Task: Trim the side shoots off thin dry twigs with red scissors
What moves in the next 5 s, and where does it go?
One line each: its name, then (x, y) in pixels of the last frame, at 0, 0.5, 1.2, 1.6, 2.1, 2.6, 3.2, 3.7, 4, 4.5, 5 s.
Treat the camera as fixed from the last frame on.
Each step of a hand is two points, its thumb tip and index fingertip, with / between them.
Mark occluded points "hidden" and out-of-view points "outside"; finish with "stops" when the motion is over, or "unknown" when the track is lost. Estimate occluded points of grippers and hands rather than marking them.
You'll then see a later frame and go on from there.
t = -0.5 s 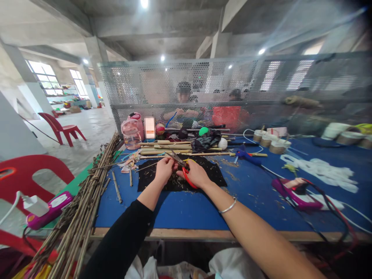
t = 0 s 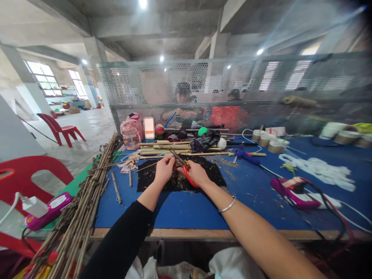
red and yellow handled scissors: (184, 167) (183, 166) (183, 166) (183, 167) (183, 166) (186, 164) (192, 161) (201, 154) (196, 153) (201, 150) (199, 151)
thin dry twig: (158, 162) (158, 162) (157, 162) (157, 162) (157, 162) (156, 162) (158, 161) (172, 155) (169, 161) (173, 162) (178, 152)
left hand: (154, 156)/(157, 160) (155, 158)/(158, 163) (152, 158)/(155, 164) (152, 157)/(155, 164) (152, 158)/(155, 164) (149, 158)/(149, 160) (137, 161)/(137, 163) (151, 157)/(153, 157) (159, 160)/(153, 168) (161, 159)/(153, 169) (160, 154)/(158, 151)
right hand: (158, 167)/(166, 169) (157, 169)/(165, 167) (157, 171)/(164, 167) (157, 170)/(166, 169) (157, 170)/(165, 169) (160, 167)/(168, 169) (166, 161)/(174, 167) (175, 152)/(179, 159) (171, 156)/(174, 159) (174, 157)/(176, 156) (173, 153)/(178, 159)

